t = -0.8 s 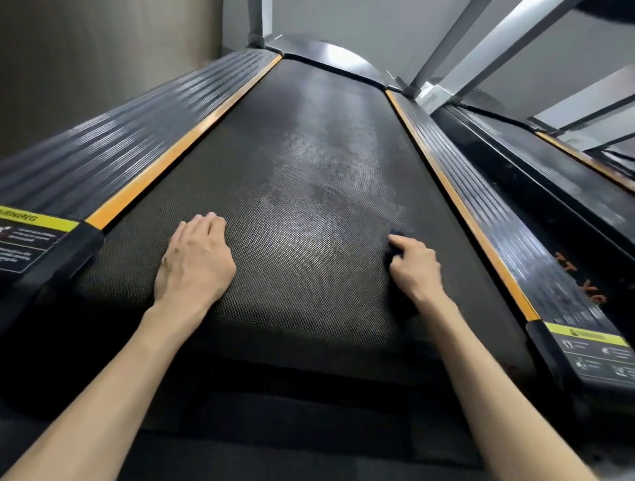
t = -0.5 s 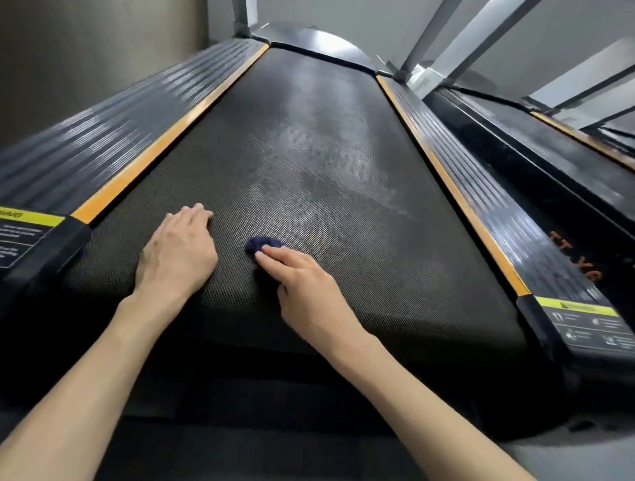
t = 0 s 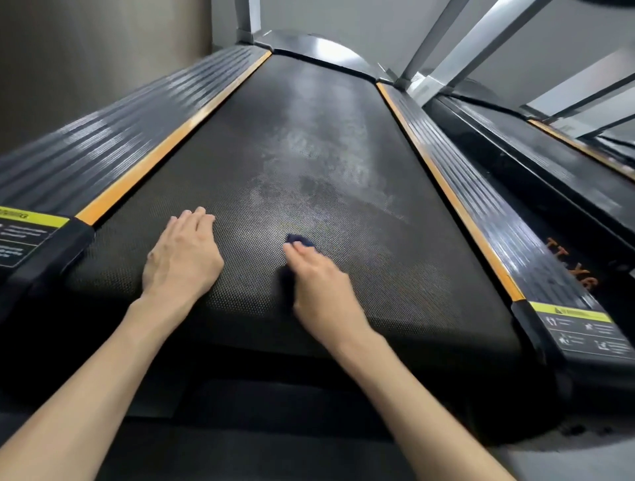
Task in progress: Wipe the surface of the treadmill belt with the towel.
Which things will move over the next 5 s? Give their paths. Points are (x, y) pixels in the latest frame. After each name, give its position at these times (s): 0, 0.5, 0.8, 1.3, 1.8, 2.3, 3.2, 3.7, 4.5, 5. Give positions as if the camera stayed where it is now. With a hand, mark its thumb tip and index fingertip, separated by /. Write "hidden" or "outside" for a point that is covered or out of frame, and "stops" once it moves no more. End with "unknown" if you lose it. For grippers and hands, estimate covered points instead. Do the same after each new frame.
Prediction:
dark blue towel: (298, 244) (458, 286) (346, 282) (370, 291) (288, 267) (268, 253) (246, 257) (100, 271) (279, 283) (408, 289)
left hand: (200, 232)/(206, 207) (219, 267)/(235, 242) (264, 279)/(279, 255) (266, 284)/(286, 261) (174, 291)/(207, 256) (39, 340)/(80, 257) (50, 336)/(77, 249) (14, 348)/(43, 264) (103, 346)/(145, 272) (189, 336)/(227, 273)
right hand: (308, 278)/(289, 241) (463, 307)/(457, 283) (356, 321)/(342, 290) (382, 332)/(372, 295) (286, 301)/(280, 273) (267, 291)/(265, 257) (259, 281)/(244, 248) (109, 315)/(95, 293) (284, 311)/(278, 273) (417, 320)/(410, 294)

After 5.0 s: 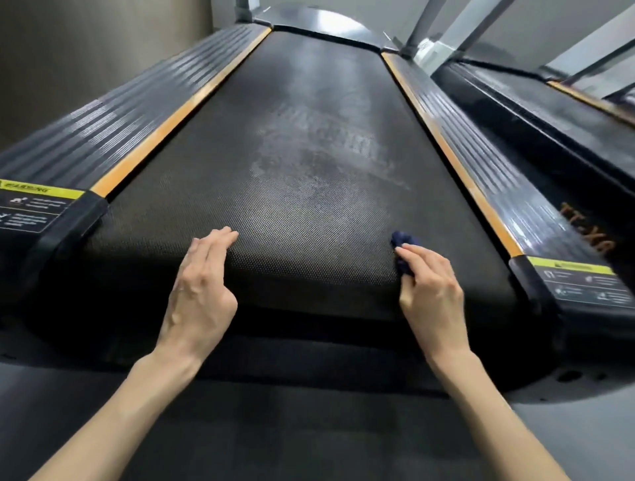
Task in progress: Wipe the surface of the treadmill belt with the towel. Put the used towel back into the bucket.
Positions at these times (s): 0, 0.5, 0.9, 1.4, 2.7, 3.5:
dark blue towel: (403, 247) (310, 237) (480, 263) (321, 204) hidden hidden
left hand: (197, 293)/(229, 236) (244, 283)/(273, 231) (262, 285)/(297, 235) (322, 225)/(327, 234) unknown
right hand: (412, 276)/(406, 252) (330, 268)/(310, 242) (482, 287)/(477, 262) (334, 217)/(324, 197) unknown

